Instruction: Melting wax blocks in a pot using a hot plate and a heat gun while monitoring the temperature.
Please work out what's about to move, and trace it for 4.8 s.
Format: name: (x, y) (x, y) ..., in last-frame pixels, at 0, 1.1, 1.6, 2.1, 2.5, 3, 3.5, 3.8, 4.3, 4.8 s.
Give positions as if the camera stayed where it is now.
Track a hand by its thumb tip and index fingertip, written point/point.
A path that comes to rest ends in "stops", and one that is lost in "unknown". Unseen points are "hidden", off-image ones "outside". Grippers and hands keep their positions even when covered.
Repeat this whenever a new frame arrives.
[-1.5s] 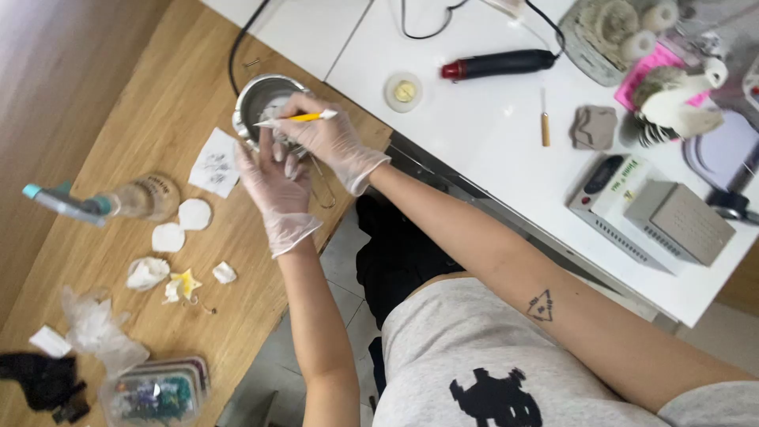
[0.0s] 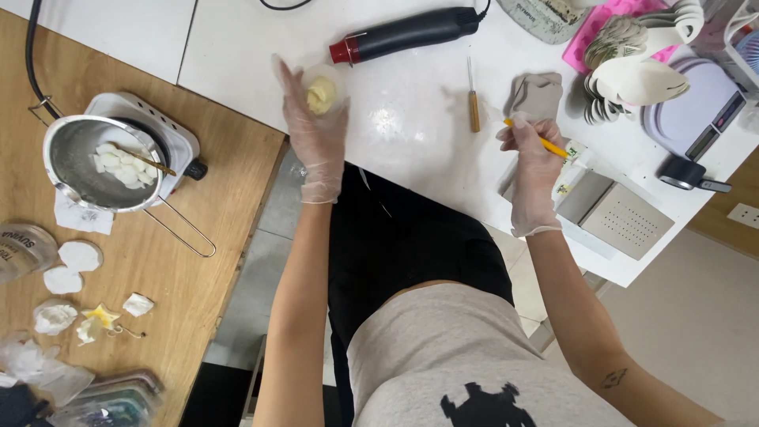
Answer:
yellow sculpting tool with white tips: (540, 140) (394, 132) (376, 126) (375, 112) (378, 72) (327, 33) (316, 44) (302, 33) (293, 48) (313, 99)
round silicone mold with yellow wax: (320, 93) (412, 54) stops
left hand: (352, 102)/(277, 62) (327, 161)/(278, 137) (327, 172)/(284, 143) (327, 175)/(284, 147) (328, 177)/(287, 149) (322, 177)/(273, 149) (295, 179)/(238, 160) (301, 179)/(246, 158) (303, 183)/(249, 164) (281, 170)/(216, 160)
right hand: (517, 120)/(521, 129) (385, 118)/(389, 122) (356, 109)/(364, 114) (360, 96)/(366, 98) (359, 65)/(363, 65) (299, 46)/(297, 39) (306, 76)/(309, 69) (287, 60)/(292, 55) (298, 85)/(301, 77) (287, 105)/(297, 109)

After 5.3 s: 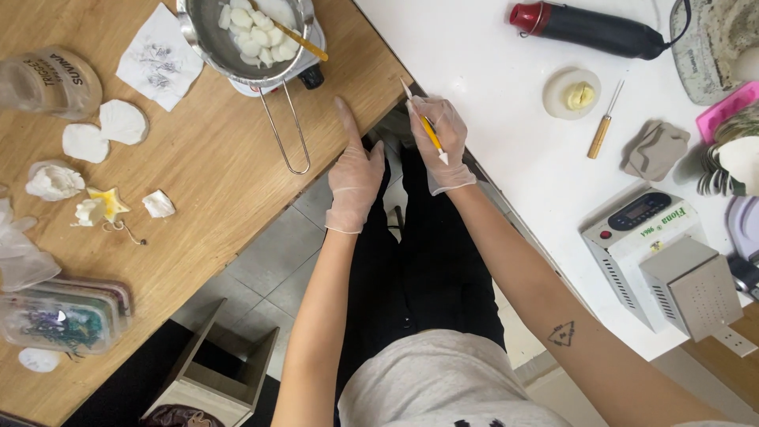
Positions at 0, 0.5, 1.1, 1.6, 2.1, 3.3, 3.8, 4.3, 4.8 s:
yellow sculpting tool with white tips: (427, 126) (425, 89) (407, 41) (411, 74) outside (455, 20) outside outside (485, 3)
right hand: (413, 108)/(418, 108) (404, 72)/(409, 73) (377, 37)/(386, 37) (378, 74)/(389, 71) outside (434, 52)/(440, 43) (423, 27)/(431, 17) outside (458, 29)/(463, 22)

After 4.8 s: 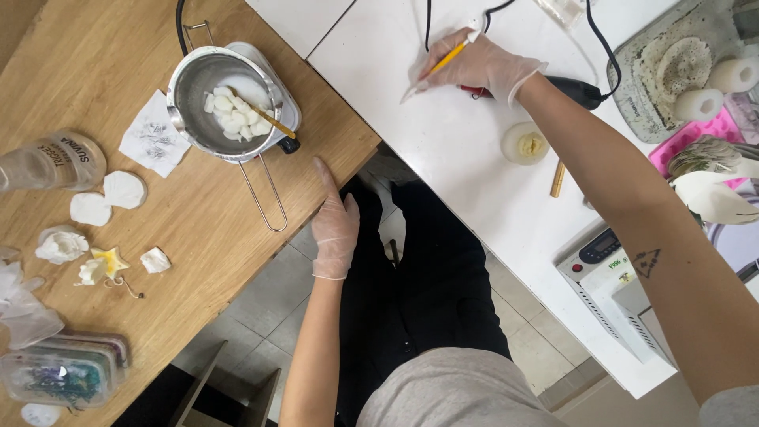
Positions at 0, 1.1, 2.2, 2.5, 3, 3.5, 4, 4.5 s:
yellow sculpting tool with white tips: (444, 62) (454, 9) (435, 31) (439, 22) (424, 39) outside (380, 1) (416, 71)
right hand: (422, 84)/(425, 77) (423, 14)/(431, 15) (405, 47)/(422, 47) (402, 52)/(416, 50) (398, 62)/(411, 54) outside (357, 26)/(366, 26) (406, 103)/(409, 97)

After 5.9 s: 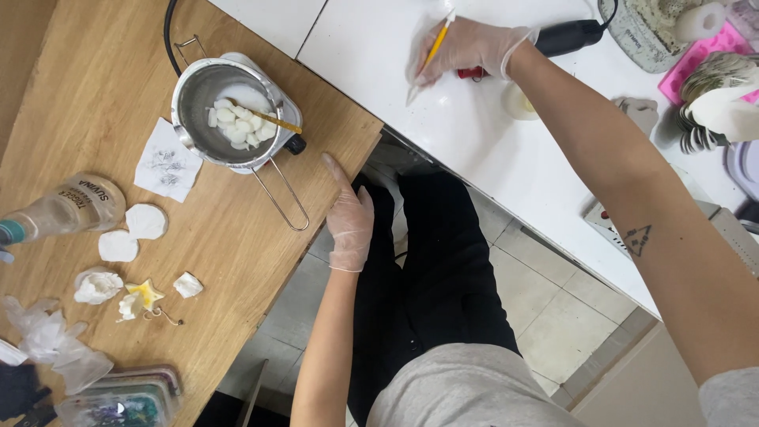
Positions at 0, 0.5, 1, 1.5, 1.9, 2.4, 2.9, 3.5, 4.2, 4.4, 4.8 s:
yellow sculpting tool with white tips: (434, 50) (409, 55) (472, 78) (454, 98) (464, 107) (458, 146) (440, 155) (428, 161) (354, 193) (304, 164) (278, 171)
black heat gun with red nozzle: (534, 50) (517, 62) stops
left hand: (364, 190)/(320, 158) (365, 188)/(323, 158) (368, 196)/(324, 168) (398, 123)/(373, 85) (398, 149)/(395, 105) (416, 158)/(384, 119) (421, 158)/(392, 121) (417, 157)/(394, 119) (344, 184)/(284, 142) (274, 186)/(218, 145) (222, 196)/(222, 183)
right hand: (414, 78)/(421, 70) (394, 87)/(400, 76) (441, 85)/(448, 80) (432, 90)/(435, 89) (439, 103)/(444, 105) (445, 132)/(448, 134) (426, 140)/(432, 144) (412, 142)/(418, 148) (324, 178)/(322, 173) (269, 159)/(274, 155) (247, 177)/(248, 170)

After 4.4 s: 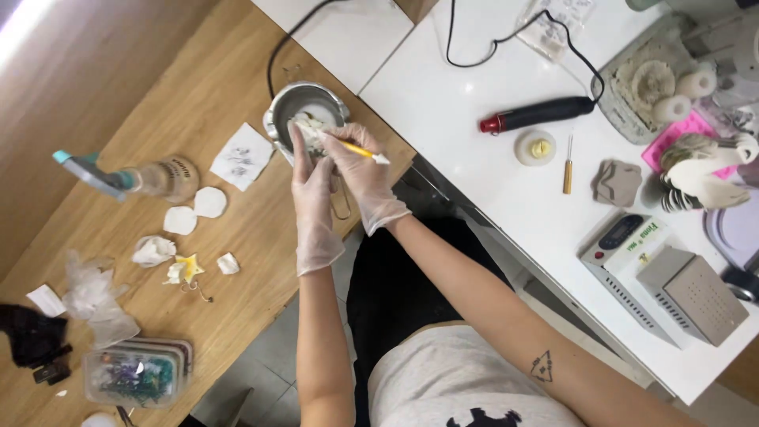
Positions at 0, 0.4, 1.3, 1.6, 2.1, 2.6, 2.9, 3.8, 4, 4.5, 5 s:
yellow sculpting tool with white tips: (352, 147) (335, 145) (341, 130) (344, 120) (340, 113) (464, 123) (466, 156) (446, 144) (445, 145) (430, 147) (349, 125)
left hand: (328, 158)/(291, 123) (289, 158)/(290, 149) (238, 150)/(281, 140) (240, 151)/(282, 132) (287, 152)/(236, 111) (290, 132)/(245, 109) (418, 172)/(383, 146) (426, 147)/(410, 121) (428, 149)/(410, 121) (405, 160)/(372, 132) (268, 161)/(296, 139)
right hand: (328, 138)/(331, 137) (311, 146)/(313, 141) (312, 129)/(318, 131) (310, 114)/(321, 123) (311, 113)/(318, 118) (440, 113)/(443, 119) (448, 148)/(450, 150) (435, 131)/(440, 140) (431, 134)/(436, 144) (411, 135)/(415, 145) (320, 129)/(324, 130)

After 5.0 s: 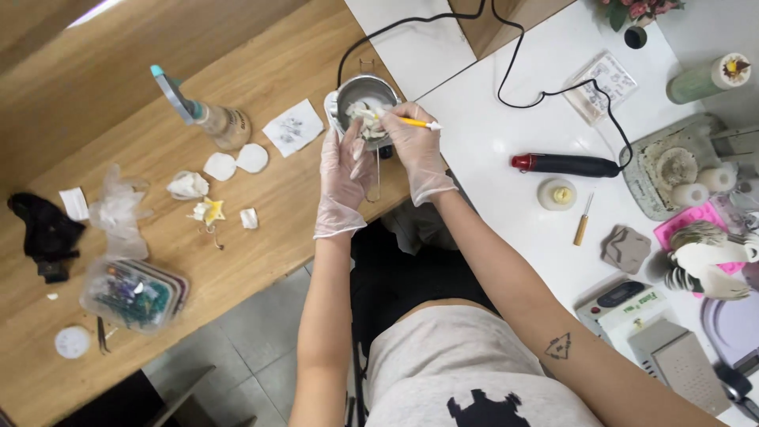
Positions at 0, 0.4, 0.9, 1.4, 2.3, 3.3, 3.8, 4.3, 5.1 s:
yellow sculpting tool with white tips: (406, 121) (393, 114) (411, 110) (421, 113) (404, 141) (443, 152) (509, 183) (591, 253) (626, 219)
left hand: (329, 129)/(359, 118) (321, 108)/(358, 111) (326, 87)/(364, 97) (354, 143)/(355, 147) (378, 141)/(383, 160) (375, 147)/(392, 160) (329, 181)/(356, 174) (330, 168)/(366, 148) (481, 219)/(472, 230)
right hand: (381, 117)/(383, 119) (376, 104)/(382, 110) (387, 97)/(392, 103) (402, 99)/(405, 107) (390, 132)/(397, 130) (429, 134)/(432, 154) (497, 160)/(494, 179) (576, 234)/(570, 245) (613, 210)/(604, 213)

